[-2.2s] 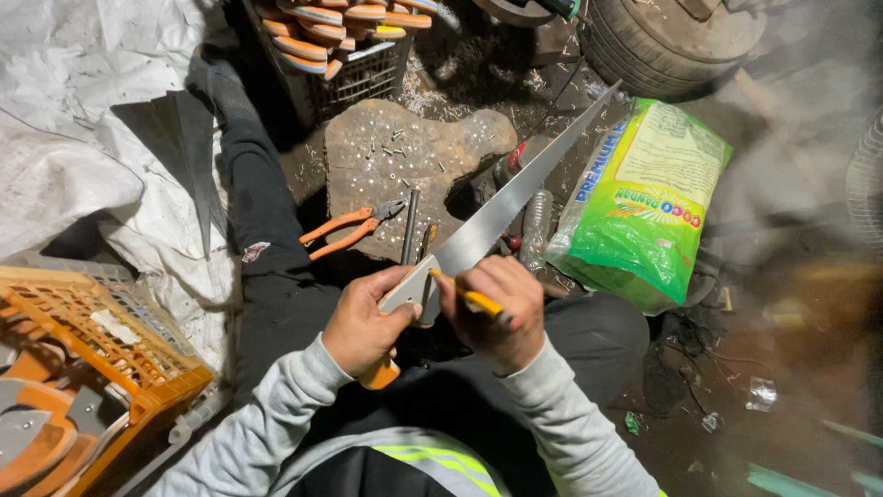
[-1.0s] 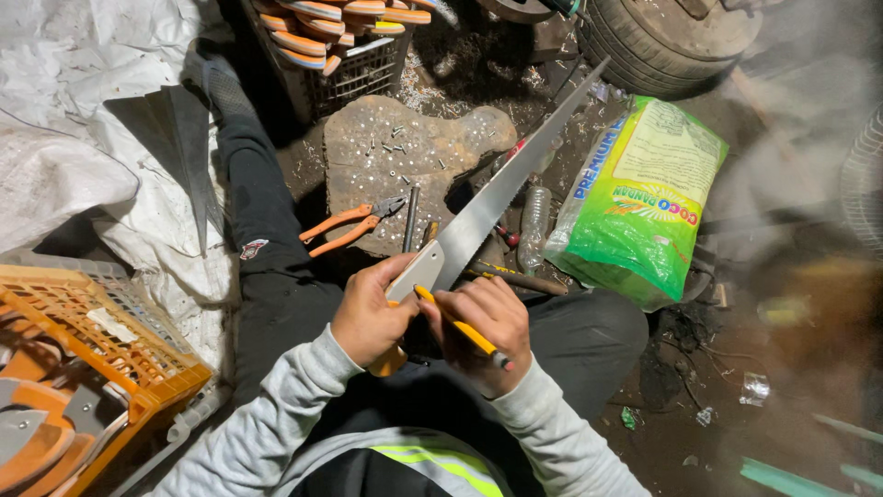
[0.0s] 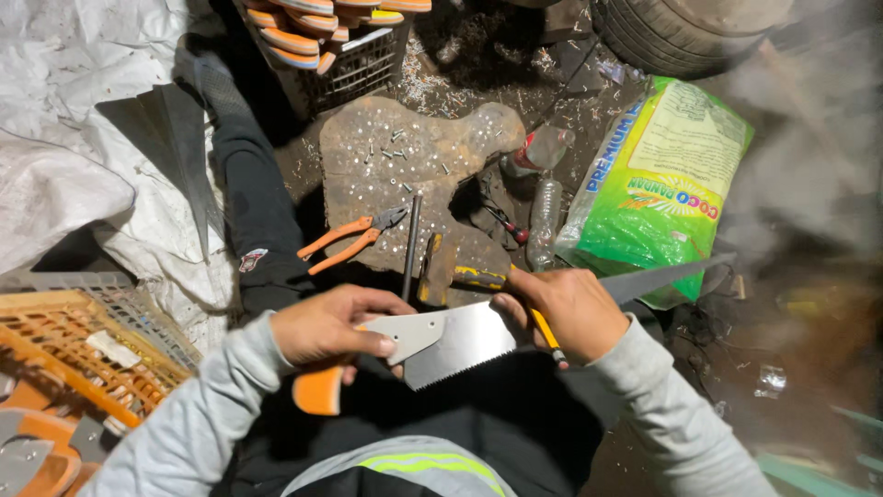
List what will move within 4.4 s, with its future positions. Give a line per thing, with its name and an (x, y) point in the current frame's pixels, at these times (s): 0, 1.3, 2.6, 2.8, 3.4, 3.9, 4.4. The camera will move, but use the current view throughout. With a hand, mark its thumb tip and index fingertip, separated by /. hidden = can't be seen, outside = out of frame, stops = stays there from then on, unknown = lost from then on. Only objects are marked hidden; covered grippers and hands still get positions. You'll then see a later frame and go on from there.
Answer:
steel saw blade: (531, 316) (504, 250) (316, 325) (318, 326) (332, 321) (332, 321) hidden
orange and grey saw handle: (352, 351) (352, 146) (346, 140) stops
yellow pencil: (541, 322) (542, 260) (470, 130) (480, 133) stops
orange-handled pliers: (357, 235) (357, 235) (357, 235) (357, 235) (385, 220) (465, 126) (446, 121)
dark metal punch rod: (411, 253) (411, 253) (411, 253) (411, 253) (411, 253) (411, 253) (416, 226)
left hand: (386, 348)/(411, 326) (357, 118)/(346, 105) (347, 336)/(321, 295) (353, 332)/(317, 284) (370, 232)/(374, 208) (442, 133)/(462, 110) (425, 193)/(408, 196)
right hand: (501, 302)/(520, 295) (524, 230)/(526, 232) (467, 132)/(482, 113) (473, 212)/(486, 191) (485, 293)/(495, 267) (487, 294)/(498, 268) (488, 288)/(506, 268)

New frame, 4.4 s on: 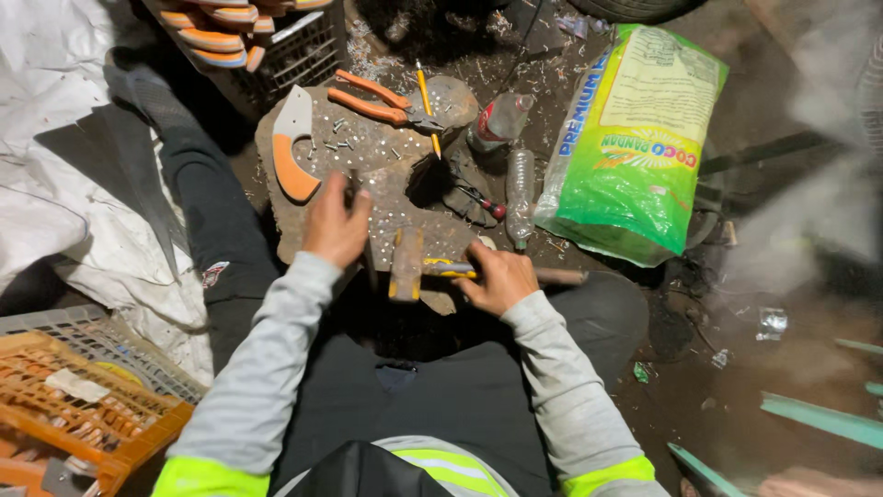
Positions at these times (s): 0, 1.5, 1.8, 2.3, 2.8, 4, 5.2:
dark metal punch rod: (362, 228) (289, 320) (289, 321) (286, 321) (285, 326) (322, 246) (305, 167)
yellow-handled sledge hammer: (440, 268) (453, 222) stops
left hand: (373, 189)/(357, 194) (344, 297)/(320, 248) (345, 296)/(320, 249) (343, 293)/(319, 250) (341, 290)/(315, 249) (379, 223)/(349, 211) (270, 107)/(285, 168)
right hand: (455, 278)/(472, 255) (463, 237)/(474, 234) (467, 234)/(473, 240) (470, 234)/(475, 241) (470, 232)/(474, 236) (461, 230)/(478, 244) (463, 228)/(478, 243)

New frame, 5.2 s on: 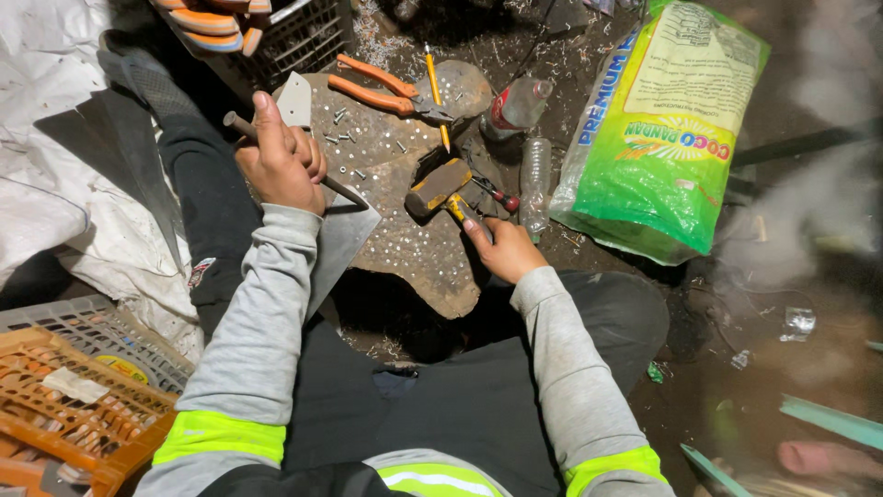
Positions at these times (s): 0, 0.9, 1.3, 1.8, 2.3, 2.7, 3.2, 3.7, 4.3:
dark metal punch rod: (297, 160) (331, 171) (299, 166) (299, 164) (301, 167) (307, 168) (373, 188) (391, 189) (312, 154)
yellow-handled sledge hammer: (457, 208) (484, 197) (503, 250) (475, 260) (477, 260) (477, 259) (493, 213) (621, 73) (873, 304)
left hand: (254, 97)/(274, 163) (330, 120)/(334, 170) (270, 105)/(297, 165) (267, 104)/(294, 164) (271, 109)/(297, 166) (279, 112)/(306, 162) (391, 152)/(385, 185) (407, 154)/(400, 179) (308, 109)/(325, 129)
right hand: (467, 222)/(483, 236) (483, 228)/(501, 219) (489, 277)/(488, 284) (469, 282)/(477, 301) (469, 282)/(475, 301) (473, 282)/(476, 302) (490, 255)/(497, 244) (592, 220)/(588, 186) (757, 272)/(751, 258)

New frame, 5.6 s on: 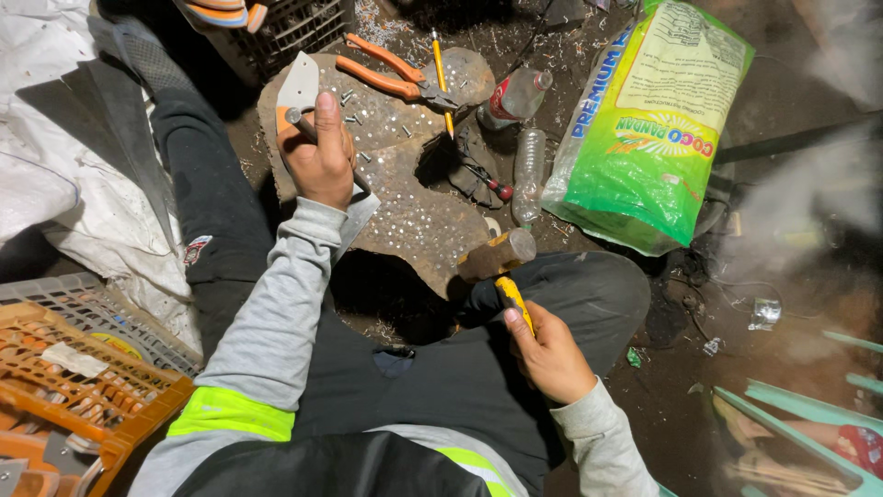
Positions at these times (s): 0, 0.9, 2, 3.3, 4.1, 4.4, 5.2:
steel saw blade: (328, 257) (328, 257) hidden (299, 262) (313, 272) (311, 274) (311, 251)
dark metal punch rod: (328, 153) (360, 165) (365, 136) (272, 291) (271, 278) (268, 293) (284, 279)
yellow-handled sledge hammer: (508, 287) (500, 242) (563, 209) (471, 268) (409, 194) (434, 196) (465, 217)
left hand: (326, 97)/(340, 146) (381, 134)/(372, 171) (384, 111)/(372, 150) (322, 285)/(294, 254) (316, 262)/(305, 258) (315, 273)/(311, 256) (327, 278)/(307, 232)
right hand: (508, 313)/(510, 331) (492, 277)/(501, 284) (556, 265)/(555, 276) (471, 288)/(485, 302) (403, 208)/(422, 211) (438, 217)/(449, 228) (466, 234)/(464, 255)

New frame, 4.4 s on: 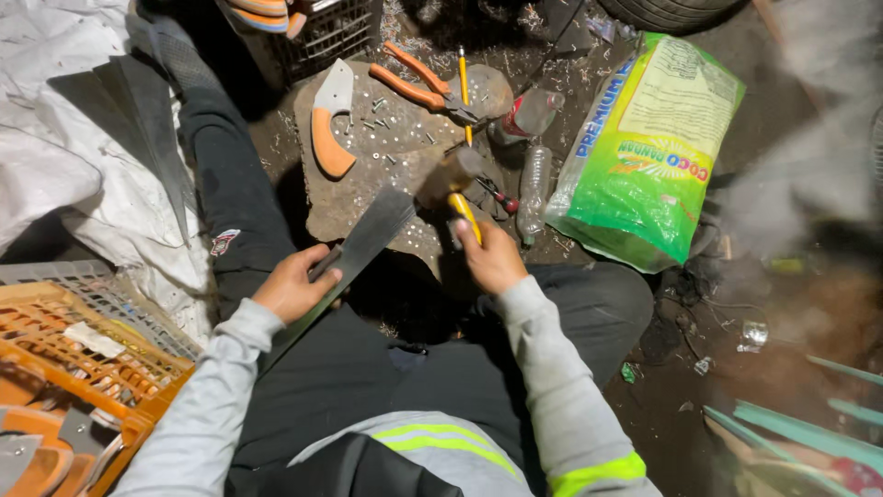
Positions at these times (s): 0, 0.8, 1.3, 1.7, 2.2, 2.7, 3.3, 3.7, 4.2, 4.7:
steel saw blade: (334, 273) (339, 252) stops
dark metal punch rod: (297, 287) (314, 274) (319, 179) (348, 157) (334, 160) (335, 162) (343, 160) (368, 166) (423, 191) (431, 178)
yellow-handled sledge hammer: (458, 204) (485, 227) (491, 232) (496, 234) (496, 234) (496, 235) (497, 233) (499, 232) (537, 207) outside
left hand: (342, 271)/(338, 254) (353, 276)/(339, 230) (342, 157)/(341, 190) (333, 105)/(337, 162) (302, 111)/(319, 168) (306, 113)/(321, 168) (327, 113)/(335, 169) (372, 130)/(378, 178) (440, 164)/(437, 173) (449, 155)/(446, 164)
right hand: (461, 225)/(469, 236) (486, 243)/(481, 263) (495, 244)/(489, 271) (500, 245)/(495, 274) (500, 246)/(495, 274) (500, 246)/(495, 273) (501, 245)/(496, 272) (502, 246)/(495, 272) (534, 245)/(540, 228) (660, 179)/(672, 155)

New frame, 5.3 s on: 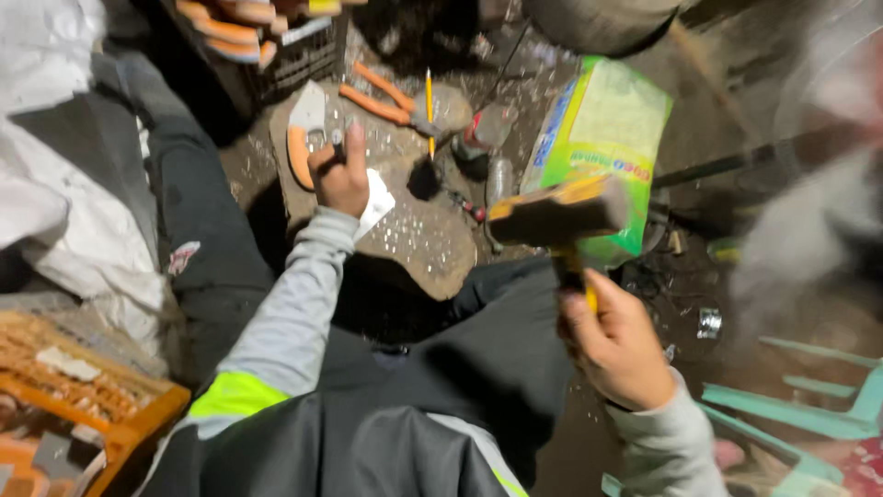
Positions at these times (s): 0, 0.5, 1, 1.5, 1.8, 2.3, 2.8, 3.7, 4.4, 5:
steel saw blade: (328, 253) (328, 253) (328, 253) (328, 253) (328, 253) (328, 253) (328, 253) (328, 253) (319, 270) (316, 270)
dark metal punch rod: (342, 159) (354, 162) (389, 183) (399, 180) (384, 155) (287, 174) (353, 162) (367, 165) (277, 293) (280, 287)
yellow-handled sledge hammer: (571, 260) (494, 298) (452, 174) (568, 99) (553, 212) (468, 314) (478, 288) (519, 222) (473, 262) (419, 205)
left hand: (357, 137)/(362, 173) (374, 139)/(369, 178) (409, 167)/(409, 170) (415, 154)/(412, 160) (398, 136)/(392, 158) (308, 149)/(314, 191) (373, 138)/(366, 178) (378, 139)/(374, 169) (317, 288)/(345, 245) (321, 277)/(356, 235)
right hand: (563, 296)/(563, 302) (495, 321)/(501, 342) (460, 212)/(477, 215) (464, 214)/(480, 214) (539, 248)/(542, 266) (473, 334)/(482, 351) (480, 311)/(494, 329) (520, 259)/(523, 274) (473, 285)/(484, 298) (419, 223)/(433, 226)

